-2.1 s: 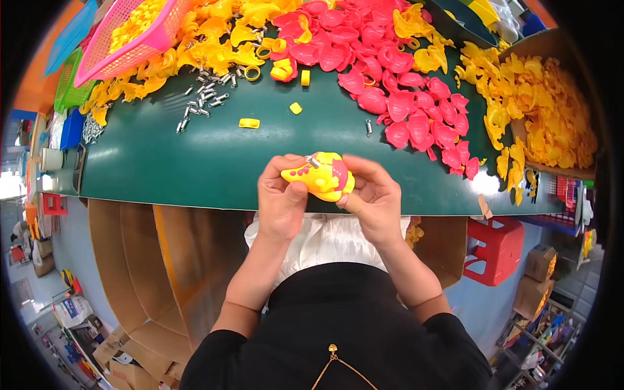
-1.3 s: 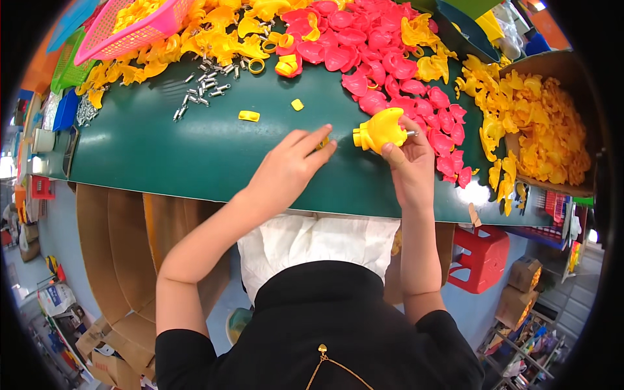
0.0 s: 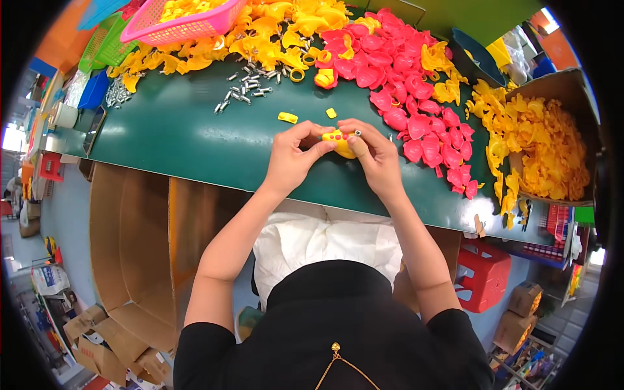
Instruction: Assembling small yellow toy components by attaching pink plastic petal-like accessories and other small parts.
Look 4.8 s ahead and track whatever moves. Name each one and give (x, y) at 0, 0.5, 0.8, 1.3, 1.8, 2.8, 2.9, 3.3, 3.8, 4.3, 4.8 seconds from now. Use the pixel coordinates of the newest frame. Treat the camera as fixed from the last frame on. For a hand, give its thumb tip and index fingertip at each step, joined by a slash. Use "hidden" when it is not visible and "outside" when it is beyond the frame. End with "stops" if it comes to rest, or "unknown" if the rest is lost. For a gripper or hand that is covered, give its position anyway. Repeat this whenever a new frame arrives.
yellow and pink toy: (341, 142) (429, 254) hidden hidden hidden hidden hidden hidden hidden hidden hidden
yellow toy half shell: hidden (266, 49) (268, 50) (307, 146) (332, 166) (338, 186) (338, 186) (335, 188) (332, 172) (330, 172) (321, 172)
small metal pin: hidden hidden hidden (301, 71) (354, 179) (354, 183) (354, 183) (350, 182) (348, 161) (349, 166) (343, 172)
left hand: (331, 145)/(331, 134) (252, 55)/(261, 50) (260, 62)/(258, 54) (289, 159)/(299, 149) (323, 158)/(328, 149) (328, 175)/(340, 170) (328, 175)/(339, 169) (338, 189)/(344, 179) (327, 191)/(326, 165) (336, 198)/(327, 176) (325, 187)/(320, 176)
right hand: (350, 139)/(342, 130) (437, 252)/(436, 239) (313, 86)/(318, 86) (305, 74)/(311, 68) (360, 182)/(355, 172) (362, 187)/(358, 178) (362, 187)/(358, 178) (360, 188)/(355, 179) (350, 166)/(347, 160) (318, 64)/(317, 59) (361, 85)/(353, 76)

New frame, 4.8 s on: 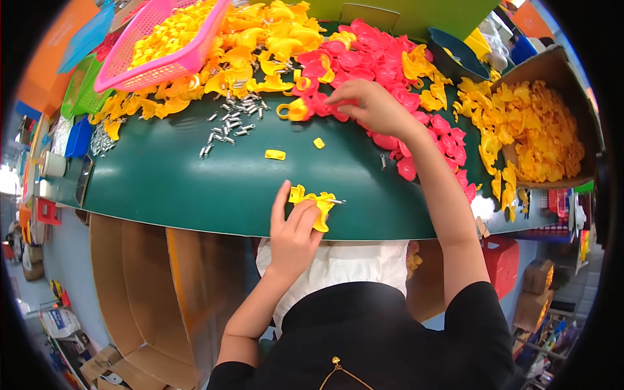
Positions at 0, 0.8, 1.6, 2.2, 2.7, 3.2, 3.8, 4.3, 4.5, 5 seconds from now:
yellow toy half shell: (316, 206) (342, 207) (331, 219) (338, 217) (338, 219) (347, 219) (356, 222) (356, 221) (357, 219) (348, 218)
small metal pin: (338, 202) (362, 219) (351, 228) (358, 227) (359, 229) (366, 229) (360, 205) (360, 205) (363, 202) (368, 212)
small pink insert: hidden hidden hidden (372, 202) (397, 226) (356, 212) (364, 216) (365, 219) (366, 218) (359, 225)
pink petal piece: hidden hidden (390, 162) (390, 162) (390, 162) (390, 162) (390, 162) (390, 162) (390, 162) (367, 185)
left hand: (322, 220)/(316, 210) (337, 228)/(345, 214) (327, 236)/(335, 224) (333, 235)/(342, 222) (333, 237)/(342, 224) (337, 241)/(347, 227) (347, 243)/(355, 228) (345, 240)/(355, 228) (341, 239)/(352, 228) (339, 232)/(346, 221)
right hand: (345, 107)/(335, 99) (371, 152)/(364, 139) (365, 206)/(364, 194) (377, 208)/(376, 197) (386, 244)/(386, 219) (366, 219)/(366, 210) (370, 224)/(372, 218) (370, 232)/(370, 222) (391, 199)/(387, 187) (375, 180)/(376, 170)

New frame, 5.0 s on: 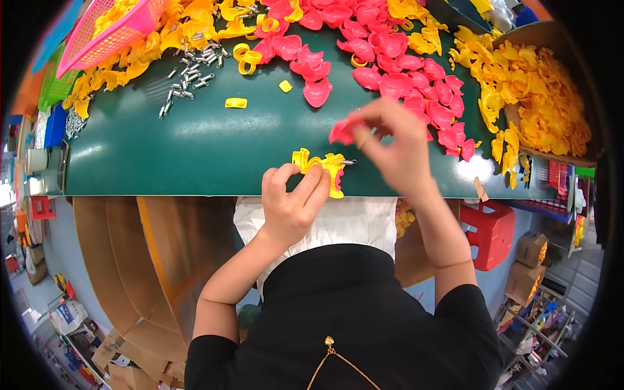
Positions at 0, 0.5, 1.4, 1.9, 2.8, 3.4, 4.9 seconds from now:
yellow toy half shell: (326, 170) (321, 169) (337, 177) (351, 185) (307, 173) (314, 171) (336, 110)
small metal pin: (349, 163) hidden hidden (337, 152) (283, 168) (315, 187) hidden
small pink insert: (339, 178) (338, 185) (353, 182) (358, 165) (300, 155) (319, 161) hidden
pink petal piece: (345, 131) (325, 154) (334, 157) (331, 180) (305, 191) hidden hidden
yellow toy half shell: (425, 41) (425, 41) (425, 41) (423, 40) (351, 160) (337, 170) (338, 121)
yellow plastic ring: hidden hidden hidden hidden (251, 64) (251, 64) (271, 124)
left hand: (317, 187)/(323, 173) (317, 190)/(324, 173) (319, 197)/(314, 164) (315, 167)/(348, 158) (300, 199)/(302, 136) (328, 207)/(315, 132) (276, 126)/(267, 104)
right hand: (355, 126)/(355, 114) (337, 153)/(338, 148) (346, 161)/(345, 146) (420, 50)/(418, 38) (360, 176)/(361, 140) (327, 205)/(330, 152) (335, 141)/(341, 94)

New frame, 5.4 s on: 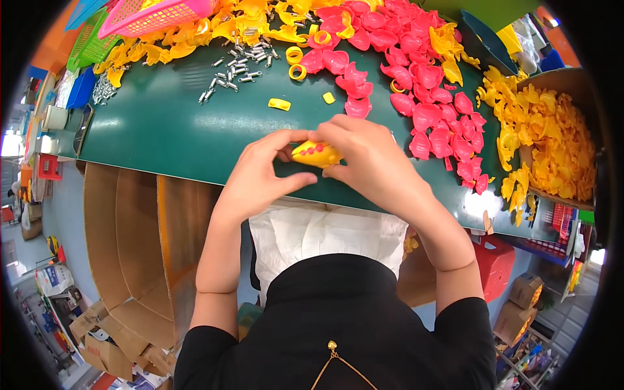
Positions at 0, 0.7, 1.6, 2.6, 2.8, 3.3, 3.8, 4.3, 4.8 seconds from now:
yellow toy half shell: (317, 150) (398, 213) hidden hidden hidden hidden hidden hidden hidden
small pink insert: (311, 150) (399, 217) hidden hidden hidden hidden hidden hidden hidden
yellow toy half shell: (320, 159) (398, 224) hidden hidden hidden hidden hidden hidden hidden
yellow toy half shell: hidden hidden (231, 58) (233, 52) (275, 106) (320, 161) (338, 171) (336, 171) (331, 174)
small metal pin: hidden hidden hidden hidden hidden (341, 151) (350, 156) (361, 172) hidden
pink petal piece: hidden hidden hidden hidden hidden (354, 72) (351, 73) (369, 147) (338, 162)
left hand: (309, 175)/(308, 139) (275, 138)/(275, 119) (223, 50)/(226, 53) (223, 48)/(227, 51) (279, 111)/(272, 106) (305, 178)/(318, 159) (323, 185)/(329, 175) (325, 190)/(333, 175) (329, 191)/(329, 180)
right hand: (333, 168)/(321, 134) (389, 229)/(401, 206) (262, 78)/(259, 73) (395, 83)/(391, 73) (408, 111)/(404, 100) (408, 88)/(400, 74) (355, 66)/(347, 40) (369, 146)/(368, 136) (342, 159)/(346, 154)

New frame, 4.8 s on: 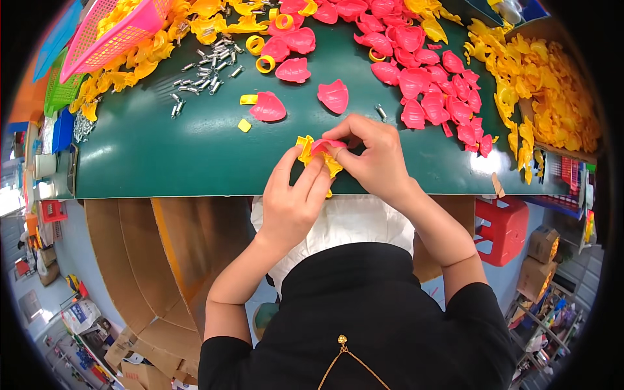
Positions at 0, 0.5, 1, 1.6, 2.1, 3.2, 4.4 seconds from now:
yellow toy half shell: (322, 161) (320, 161) (319, 154) (339, 164) (347, 164) (350, 166) (337, 172)
small metal pin: hidden hidden hidden (351, 147) (343, 140) (346, 143) (299, 159)
pink petal piece: (327, 147) (326, 148) (323, 144) (328, 150) (326, 156) (333, 164) (317, 189)
yellow toy half shell: hidden hidden hidden (435, 27) (435, 27) (435, 27) (384, 162)
left hand: (323, 180)/(321, 169) (320, 179)/(321, 166) (322, 176)/(322, 166) (323, 176)/(331, 169) (328, 180)/(337, 169) (339, 187)/(346, 176) (298, 177)/(337, 140)
right hand: (330, 144)/(333, 138) (331, 145)/(335, 139) (333, 152)/(336, 140) (436, 46)/(432, 39) (430, 75)/(426, 63) (362, 180)/(358, 161) (394, 187)/(400, 160)

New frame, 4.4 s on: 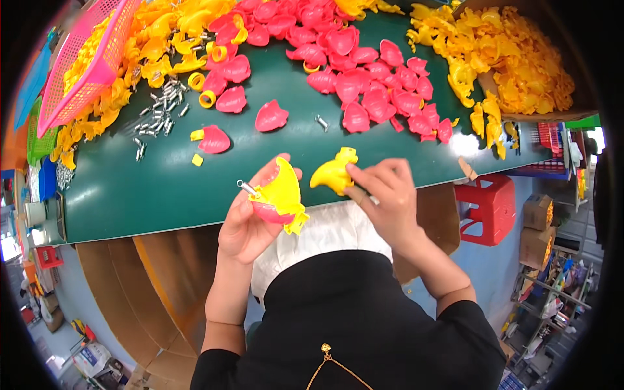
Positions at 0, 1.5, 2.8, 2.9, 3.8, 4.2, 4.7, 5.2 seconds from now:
yellow toy half shell: (284, 193) (304, 176) (304, 134) (300, 141) (302, 178) (422, 215) hidden hidden
small metal pin: (247, 187) (271, 191) (350, 135) (349, 143) (322, 177) hidden hidden hidden
pink petal piece: (270, 212) (306, 192) hidden hidden hidden hidden hidden hidden
small pink insert: (270, 175) hidden hidden hidden (300, 182) (423, 219) hidden hidden
yellow toy half shell: (334, 173) (308, 209) (308, 154) (306, 162) (309, 189) (426, 223) hidden hidden
yellow plastic ring: (207, 98) (207, 98) (262, 165) (263, 164) hidden hidden hidden hidden
yellow toy half shell: hidden (186, 66) (186, 66) (186, 66) (186, 66) (186, 66) (176, 66) (264, 171)
pink petal piece: (271, 117) (271, 117) (271, 117) (271, 117) (271, 117) (271, 117) (271, 117) (282, 131)
pink petal piece: (231, 100) (231, 100) (231, 100) (231, 100) (231, 100) (231, 100) (231, 100) (263, 120)
left hand: (244, 205)/(283, 161) (299, 214)/(279, 156) (266, 181)/(259, 147) (267, 181)/(260, 149) (295, 193)/(287, 175) (176, 121)/(176, 111) (181, 77)/(174, 76) (262, 196)/(264, 183)
right hand: (350, 195)/(349, 168) (310, 219)/(310, 165) (314, 168)/(306, 102) (309, 179)/(304, 109) (305, 201)/(302, 172) (423, 224)/(419, 205) (259, 106)/(263, 99) (280, 135)/(273, 117)

